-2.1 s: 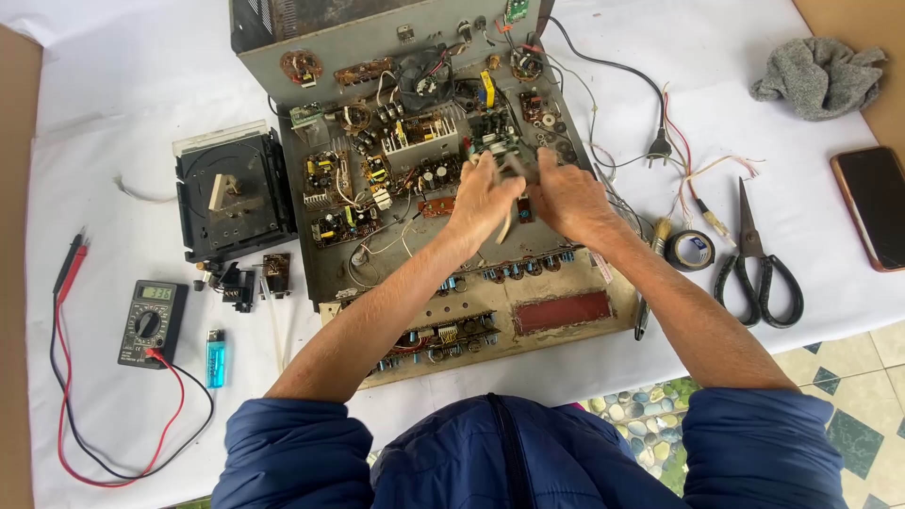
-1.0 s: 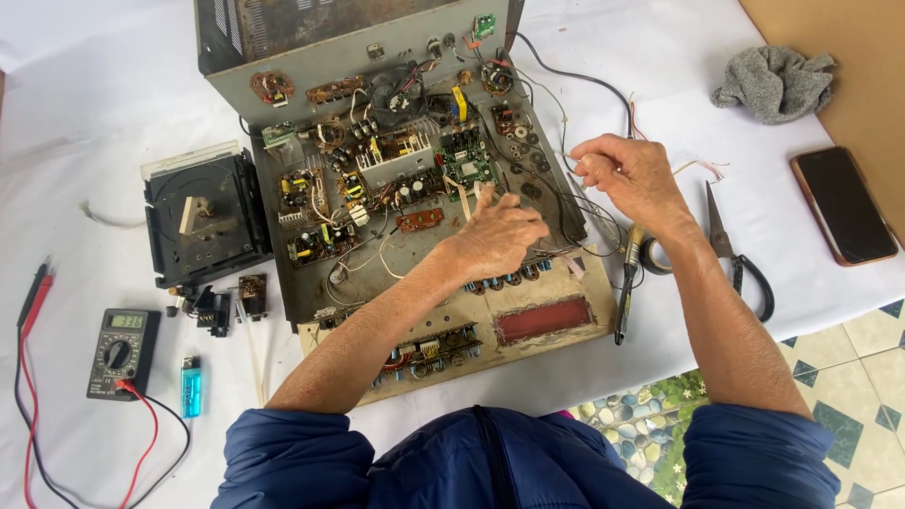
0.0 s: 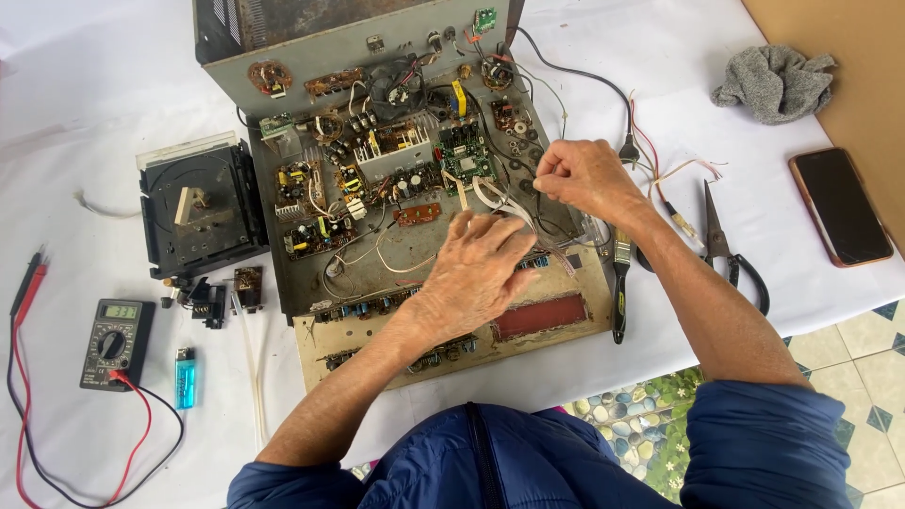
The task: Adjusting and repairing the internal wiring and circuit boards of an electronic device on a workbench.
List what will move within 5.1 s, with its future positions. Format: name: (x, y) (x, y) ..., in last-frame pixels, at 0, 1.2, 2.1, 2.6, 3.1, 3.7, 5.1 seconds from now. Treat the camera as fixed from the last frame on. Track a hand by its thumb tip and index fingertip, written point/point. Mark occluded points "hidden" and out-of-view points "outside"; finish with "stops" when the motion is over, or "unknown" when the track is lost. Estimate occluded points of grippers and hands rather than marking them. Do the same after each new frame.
clear-handled tester screwdriver: hidden hidden (570, 142) (550, 121) (542, 115) (557, 107) (552, 122)
left hand: (535, 272)/(532, 240) (520, 261)/(492, 258) (540, 225)/(519, 212) (540, 226)/(521, 210) stops
right hand: (540, 185)/(540, 180) (593, 211)/(606, 219) (564, 169)/(558, 135) (532, 118)/(531, 119) (527, 113)/(527, 115) (545, 103)/(546, 113) (525, 122)/(538, 137)

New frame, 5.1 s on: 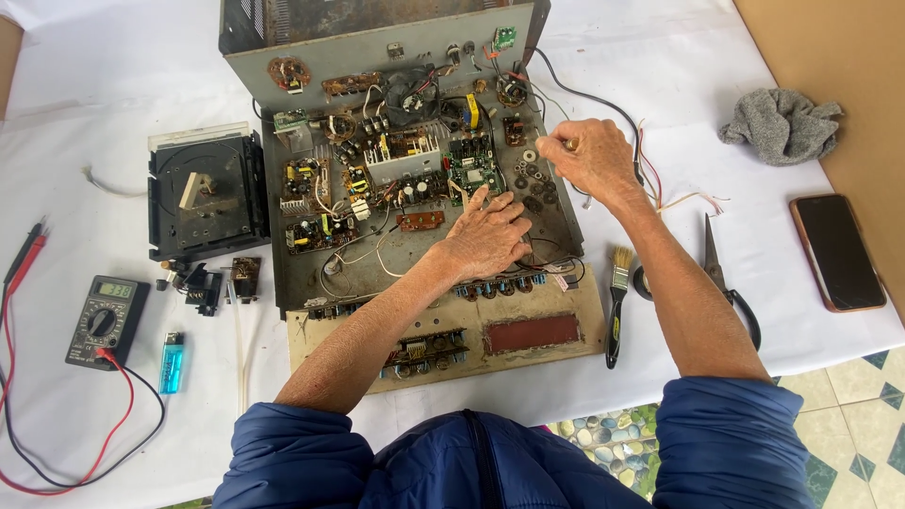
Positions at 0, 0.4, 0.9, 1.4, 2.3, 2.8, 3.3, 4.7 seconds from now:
clear-handled tester screwdriver: (561, 146) (562, 153) (557, 158) (556, 152) (552, 164) (566, 157) (563, 173) (563, 165)
right hand: (535, 143)/(546, 159) (540, 153)/(549, 169) (530, 153)/(539, 171) (530, 142)/(538, 159) (526, 155)/(528, 169) (547, 152)/(552, 165) (537, 174)/(548, 187) (544, 157)/(544, 165)

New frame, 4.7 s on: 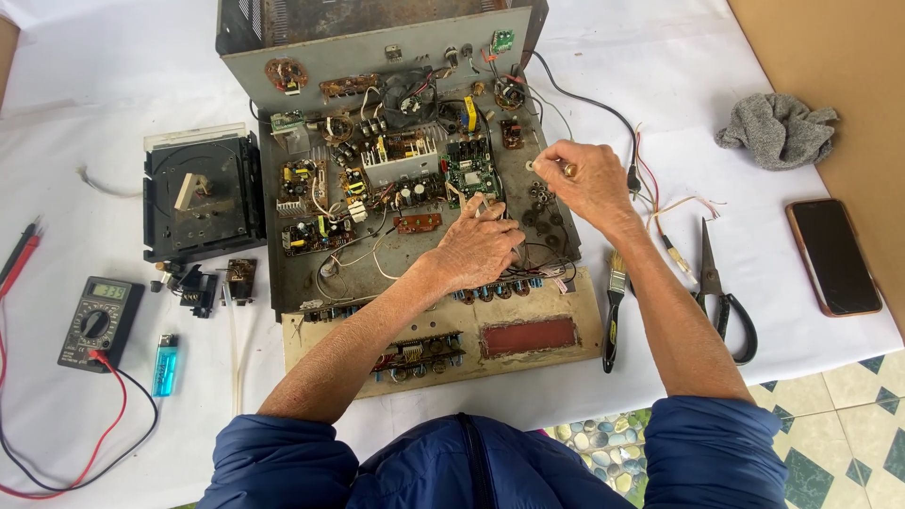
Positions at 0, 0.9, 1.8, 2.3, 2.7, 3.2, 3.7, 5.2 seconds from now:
clear-handled tester screwdriver: (557, 170) (597, 203) (576, 201) (576, 217) (577, 220) (575, 220) (587, 211) (575, 219)
left hand: (515, 253)/(517, 239) (513, 254)/(519, 241) (520, 256)/(521, 243) (524, 215)/(517, 207) (520, 210)/(522, 209) (527, 216)/(530, 209) (523, 216)/(531, 198) (515, 214)/(527, 196)
right hand: (538, 162)/(538, 169) (570, 201)/(569, 212) (557, 196)/(557, 205) (577, 212)/(576, 214) (577, 217)/(580, 212) (577, 213)/(578, 209) (595, 206)/(595, 203) (580, 207)/(578, 209)

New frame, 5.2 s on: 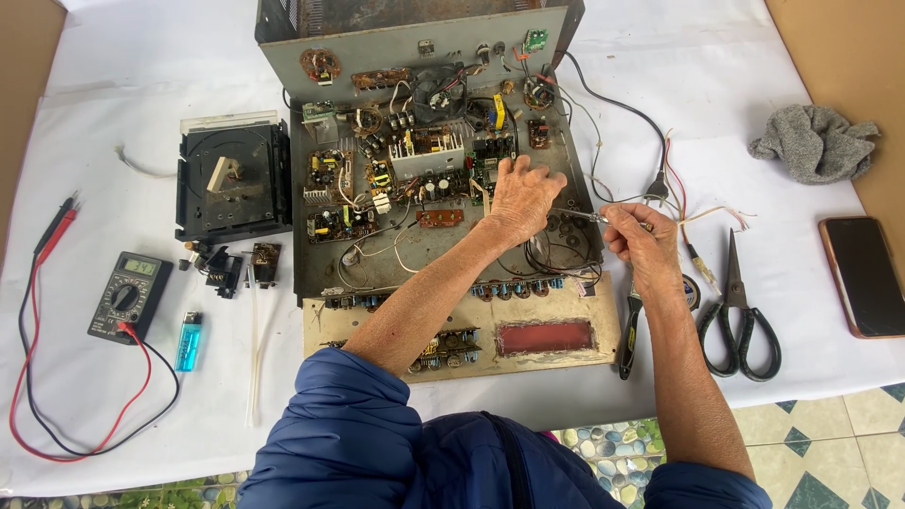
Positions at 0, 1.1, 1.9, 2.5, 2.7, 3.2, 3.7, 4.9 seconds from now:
left hand: (539, 212)/(552, 194) (410, 179)/(429, 181) (420, 182)/(427, 178) (421, 181)/(429, 178) (421, 181)/(428, 178) (431, 187)/(430, 179) (432, 189)/(429, 180) (445, 191)/(443, 178)
right hand: (607, 207)/(605, 209) (624, 232)/(616, 229) (610, 236)/(609, 232) stops

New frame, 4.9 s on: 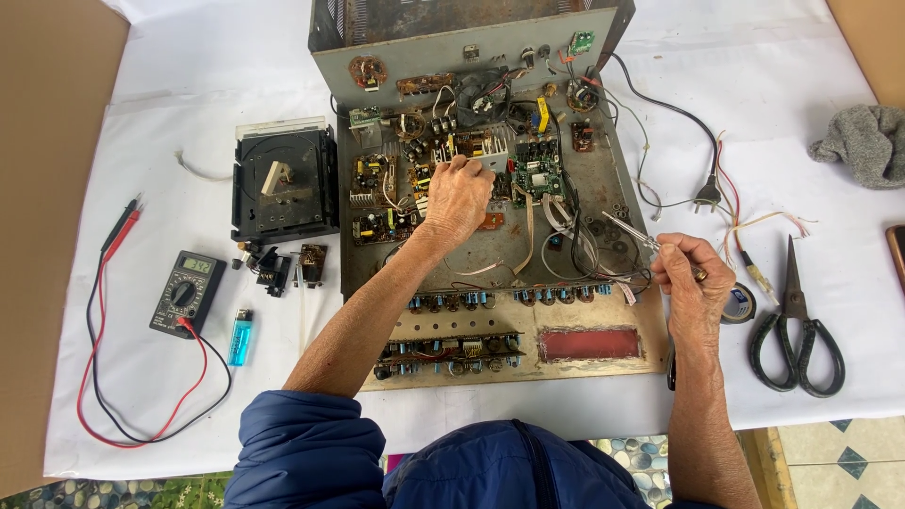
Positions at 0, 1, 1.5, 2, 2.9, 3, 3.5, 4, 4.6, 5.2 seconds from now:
clear-handled tester screwdriver: (652, 243) (650, 243) (652, 243) (656, 245) (673, 271) (625, 311) (457, 356) (370, 364) (304, 356) (329, 343)
left hand: (485, 195)/(484, 183) (477, 193)/(480, 180) (428, 165)/(440, 164) (388, 196)/(397, 190) (485, 335)/(486, 321) (503, 347)/(518, 320) (451, 350)/(500, 338) (373, 366)/(413, 359) (300, 366)/(300, 355) (327, 358)/(321, 348)
right hand: (663, 243)/(662, 238) (663, 243)/(660, 238) (672, 245)/(663, 240) (677, 244)/(668, 241) (685, 273)/(685, 267) (625, 307)/(626, 304) (470, 423)/(468, 378) (634, 211)/(621, 221) (593, 215)/(601, 221) (593, 210)/(601, 212)

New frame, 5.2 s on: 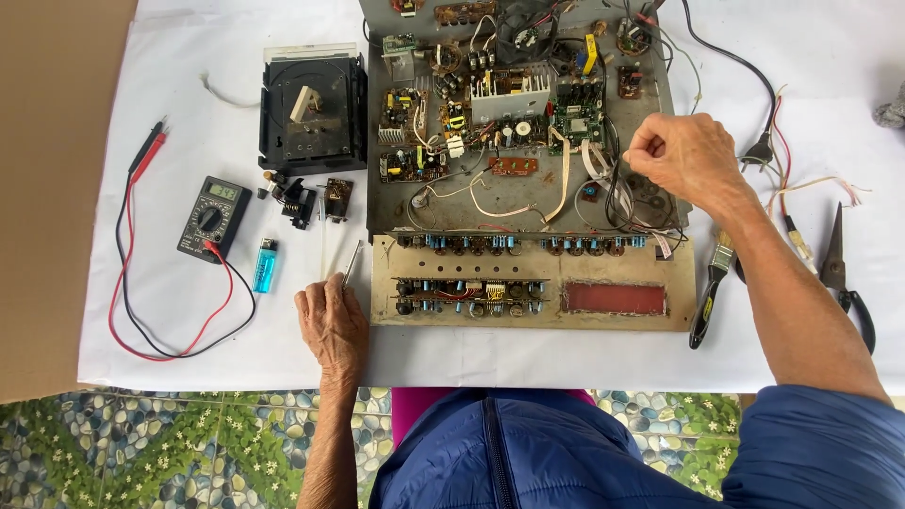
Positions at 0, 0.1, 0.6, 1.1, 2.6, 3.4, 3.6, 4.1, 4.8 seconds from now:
clear-handled tester screwdriver: (349, 271) (349, 270) (343, 290) (343, 290) hidden hidden hidden hidden hidden
left hand: (346, 288)/(340, 278) (347, 287)/(342, 278) (466, 232)/(474, 209) (561, 212)/(569, 204) (392, 85)/(411, 85) (396, 92)/(407, 95) stops
right hand: (630, 156)/(639, 159) (625, 159)/(629, 157) (566, 179)/(560, 185) (567, 212)/(565, 215) (682, 214)/(679, 208) stops

